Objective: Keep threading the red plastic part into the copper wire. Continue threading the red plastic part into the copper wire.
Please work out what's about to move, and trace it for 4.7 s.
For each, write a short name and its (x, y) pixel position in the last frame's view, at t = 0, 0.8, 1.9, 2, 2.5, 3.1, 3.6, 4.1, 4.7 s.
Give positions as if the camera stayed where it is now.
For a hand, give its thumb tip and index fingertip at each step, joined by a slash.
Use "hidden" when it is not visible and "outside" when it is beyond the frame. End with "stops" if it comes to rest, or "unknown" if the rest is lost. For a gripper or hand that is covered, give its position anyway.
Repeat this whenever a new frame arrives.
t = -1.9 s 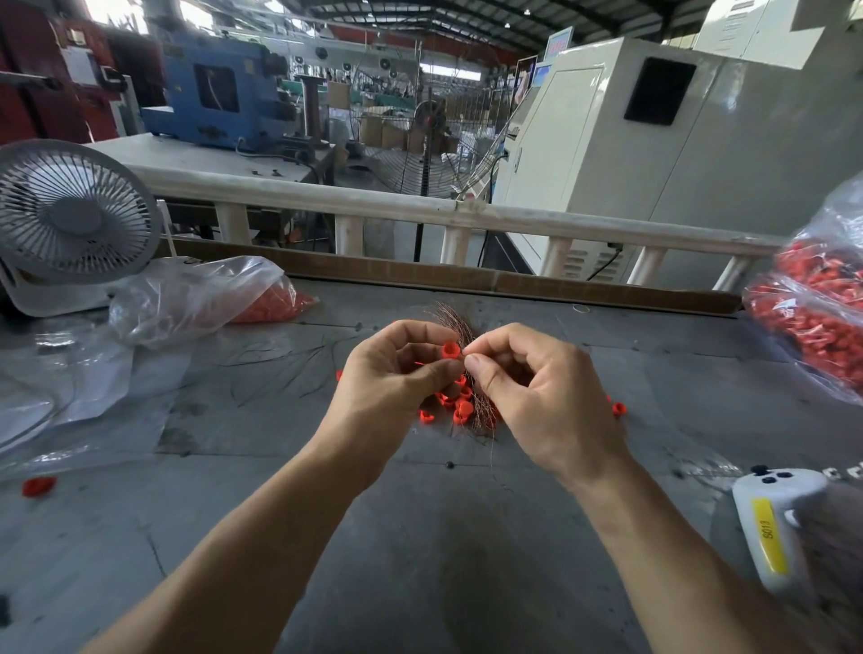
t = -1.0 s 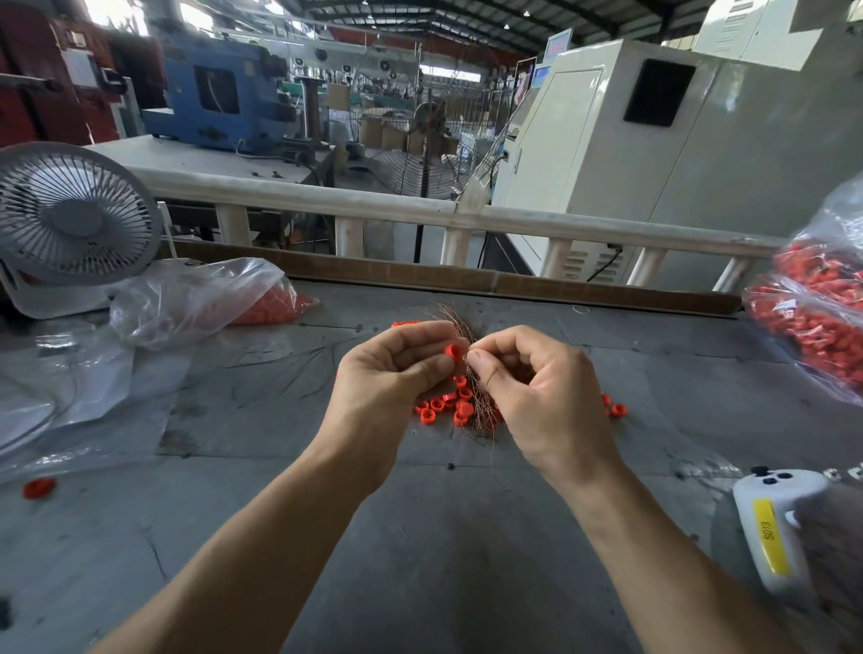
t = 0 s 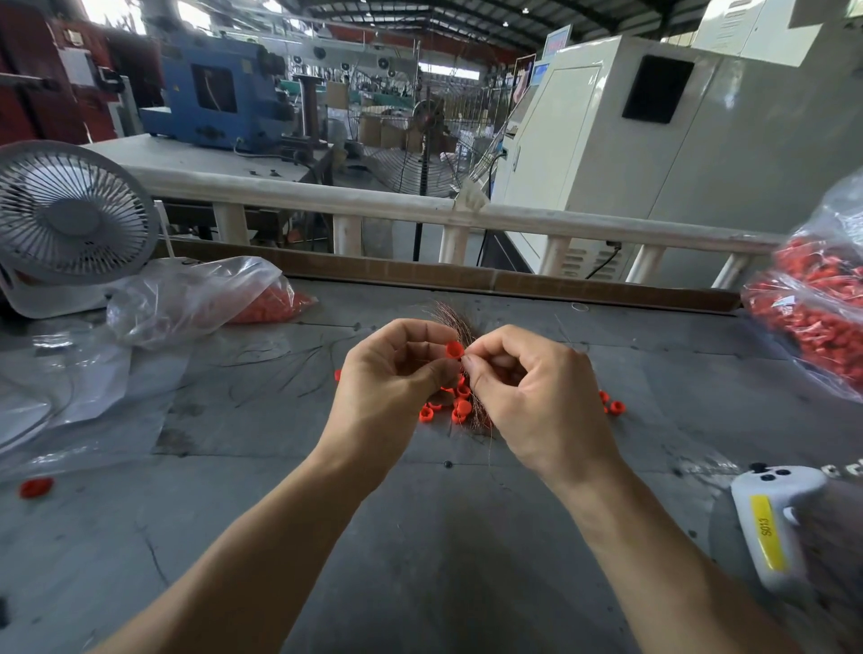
red plastic cap: (454, 349) (452, 348) (447, 334) (447, 335) (428, 335) (428, 334) (437, 339) (446, 340) (457, 346)
thin copper wire: (467, 353) hidden (468, 357) (469, 359) (491, 364) hidden hidden hidden hidden
small red plastic insert: hidden hidden hidden hidden hidden hidden (493, 350) (480, 348) (461, 346)
left hand: (453, 367)/(453, 345) (435, 351)/(454, 341) (429, 344)/(450, 331) (430, 342)/(450, 332) (417, 342)/(432, 338) (417, 340)/(433, 338) (423, 344)/(438, 340) (434, 345)/(447, 338) (450, 356)/(459, 344)
right hand: (468, 356)/(468, 367) (467, 354)/(467, 363) (473, 353)/(454, 337) (470, 360)/(453, 334) (551, 383)/(545, 390) (502, 381)/(506, 394) (496, 350)/(497, 356) (470, 350)/(472, 359) (465, 354)/(466, 352)

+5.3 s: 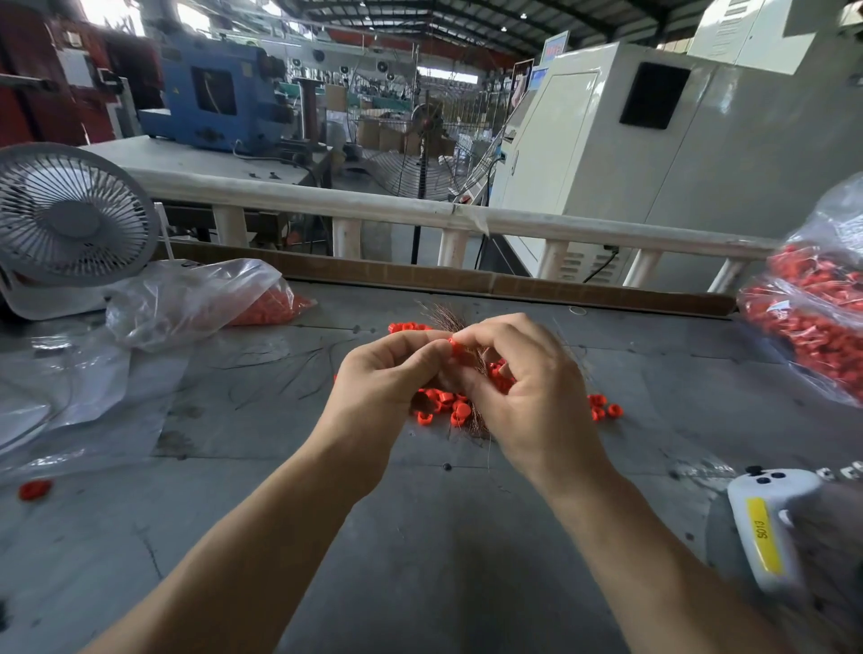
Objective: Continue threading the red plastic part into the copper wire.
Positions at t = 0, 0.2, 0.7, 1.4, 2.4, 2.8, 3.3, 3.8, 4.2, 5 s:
thin copper wire: hidden hidden hidden (397, 311) (508, 295) (572, 346) (584, 368) (584, 368) hidden hidden
left hand: (442, 348)/(457, 351) (447, 352)/(461, 353) (444, 353)/(459, 365) (437, 347)/(447, 354) (405, 356)/(416, 354) (395, 382)/(399, 387) (414, 389)/(417, 394) (442, 401)/(442, 411) (495, 421)/(456, 435) (459, 379)/(448, 404)
right hand: (447, 362)/(459, 346) (452, 354)/(463, 348) (460, 350)/(469, 352) (451, 360)/(452, 348) (528, 354)/(539, 354) (588, 382)/(597, 380) (480, 413)/(493, 409) (479, 390)/(462, 388) (498, 385)/(477, 382) (478, 399)/(460, 395)

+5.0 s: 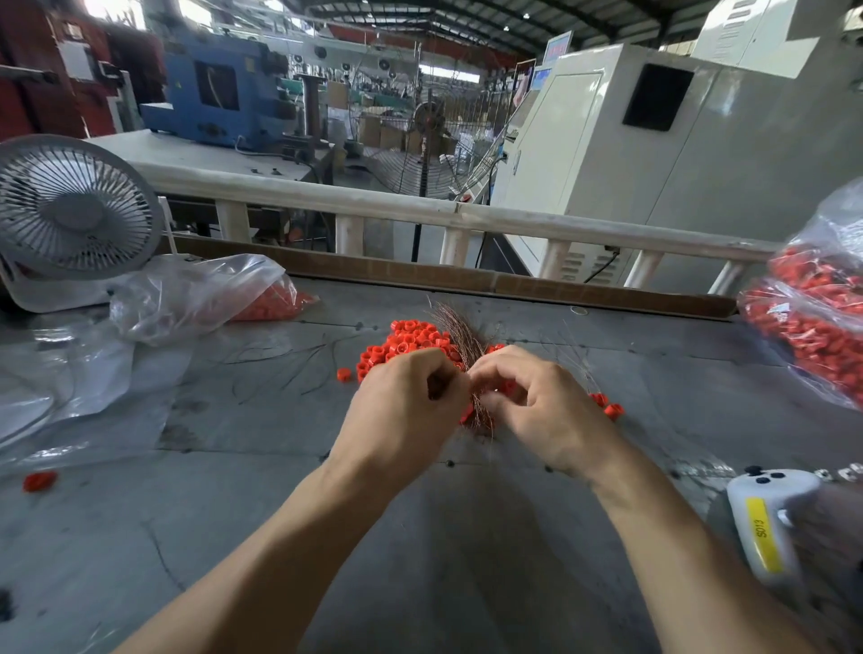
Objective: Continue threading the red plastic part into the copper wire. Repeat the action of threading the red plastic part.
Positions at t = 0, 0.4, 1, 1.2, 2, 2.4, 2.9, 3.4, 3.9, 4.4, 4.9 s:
thin copper wire: hidden (518, 354) (538, 392) (524, 404) (475, 360) (477, 352) stops
red plastic cap: hidden hidden hidden hidden (438, 340) (444, 339) (455, 349) stops
left hand: (462, 376)/(451, 401) (384, 362)/(387, 378) (422, 401)/(405, 391) (407, 396)/(406, 387) (432, 352)/(441, 330) (431, 349)/(450, 331) (434, 346)/(453, 342) (455, 361)/(458, 338) (456, 360)/(462, 337) (449, 344)/(462, 337) (447, 346)/(460, 339)
right hand: (481, 396)/(463, 392) (535, 315)/(526, 310) (558, 326)/(548, 319) (536, 332)/(523, 327) (483, 347)/(465, 336) (486, 341)/(476, 341) (469, 348)/(463, 350) stops

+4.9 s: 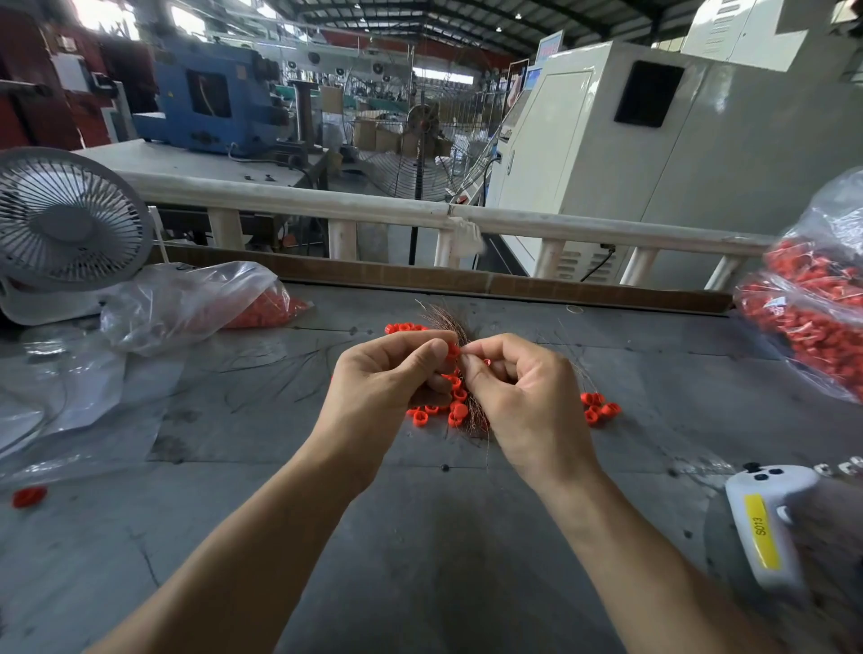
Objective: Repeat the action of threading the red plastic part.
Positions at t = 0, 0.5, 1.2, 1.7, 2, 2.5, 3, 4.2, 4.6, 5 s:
thin copper wire: (462, 355) (460, 357) (461, 355) (458, 361) (458, 360) (486, 363) hidden hidden hidden hidden
red plastic cap: (452, 351) (448, 351) (446, 348) (441, 339) (440, 342) (419, 337) (417, 343) (454, 350) (448, 354) (443, 359)
left hand: (438, 349)/(451, 342) (438, 345)/(450, 342) (428, 357)/(449, 339) (425, 349)/(446, 335) (424, 346)/(444, 337) (403, 348)/(423, 343) (405, 349)/(422, 345) (438, 356)/(454, 346) (436, 356)/(452, 351) (435, 356)/(453, 356)
right hand: (462, 354)/(457, 358) (458, 359)/(455, 367) (461, 354)/(454, 360) (469, 352)/(445, 354) (462, 357)/(443, 351) (550, 375)/(544, 383) (503, 404)/(505, 409) (460, 353)/(459, 349) (454, 363)/(448, 354) (443, 368)/(440, 356)

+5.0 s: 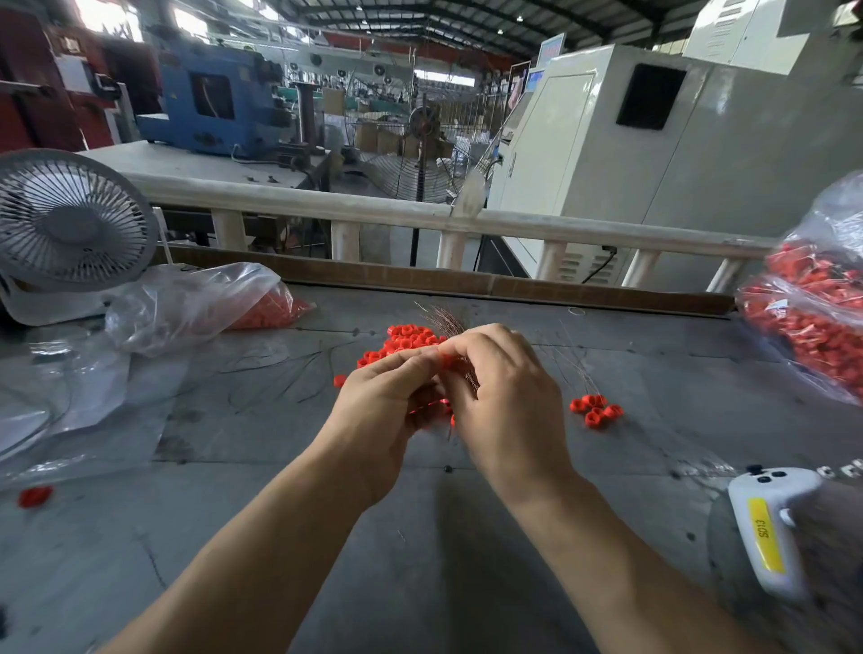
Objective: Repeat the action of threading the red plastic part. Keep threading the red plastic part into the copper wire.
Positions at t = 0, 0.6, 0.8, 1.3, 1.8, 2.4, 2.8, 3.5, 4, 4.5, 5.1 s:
thin copper wire: hidden hidden hidden hidden hidden hidden hidden (405, 318) (390, 342) (578, 353) hidden
left hand: (438, 357)/(456, 358) (439, 359)/(450, 369) (438, 358)/(452, 368) (442, 355)/(456, 375) (433, 348)/(445, 355) (454, 366)/(469, 362) (442, 346)/(462, 377) (437, 359)/(447, 371) (423, 350)/(430, 361) (394, 379)/(396, 385) (413, 394)/(414, 402)
right hand: (446, 370)/(443, 358) (455, 368)/(455, 353) (454, 364)/(454, 350) (462, 354)/(461, 354) (451, 354)/(449, 323) (472, 341)/(422, 359) (457, 341)/(447, 412) (449, 363)/(441, 384) (453, 369)/(452, 396) (594, 382)/(614, 408) (490, 400)/(514, 421)

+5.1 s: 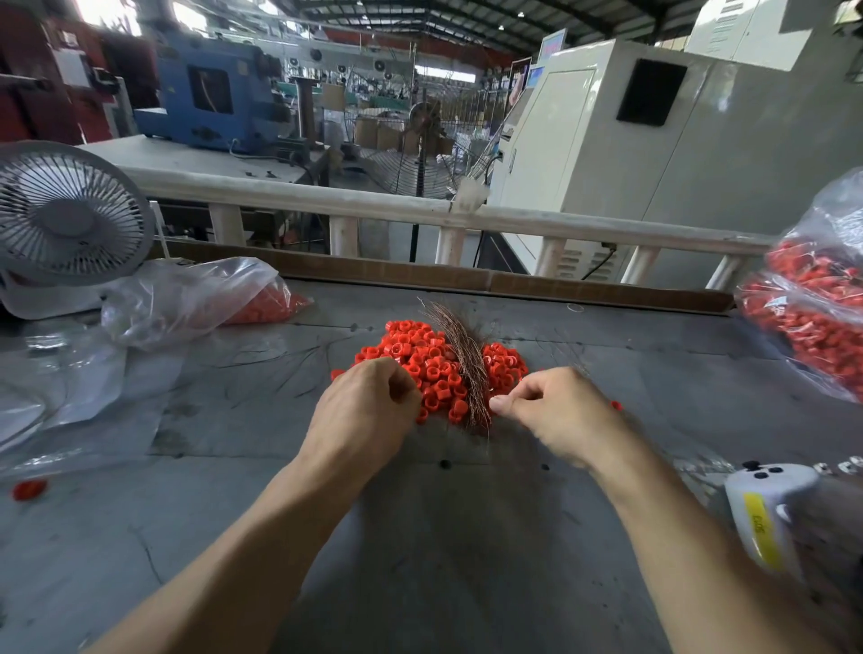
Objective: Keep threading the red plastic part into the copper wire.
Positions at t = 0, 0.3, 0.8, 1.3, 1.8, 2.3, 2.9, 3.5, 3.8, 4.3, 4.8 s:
thin copper wire: hidden (483, 389) (452, 380) (445, 394) (460, 384) (468, 376) (471, 355) (463, 359) stops
left hand: (410, 389)/(411, 397) (416, 384)/(416, 396) (438, 355)/(442, 372) (424, 359)/(424, 370) (420, 362)/(411, 382) (446, 406)/(401, 407) (447, 370)/(451, 349) (445, 362)/(458, 339) (447, 364)/(459, 339) (441, 357)/(459, 336) (436, 360)/(456, 344)
right hand: (488, 395)/(512, 417) (491, 386)/(506, 410) (445, 399)/(456, 414) (448, 416)/(462, 424) (465, 377)/(463, 385) (472, 368)/(471, 381) (476, 345)/(467, 348) (465, 355)/(459, 363) stops

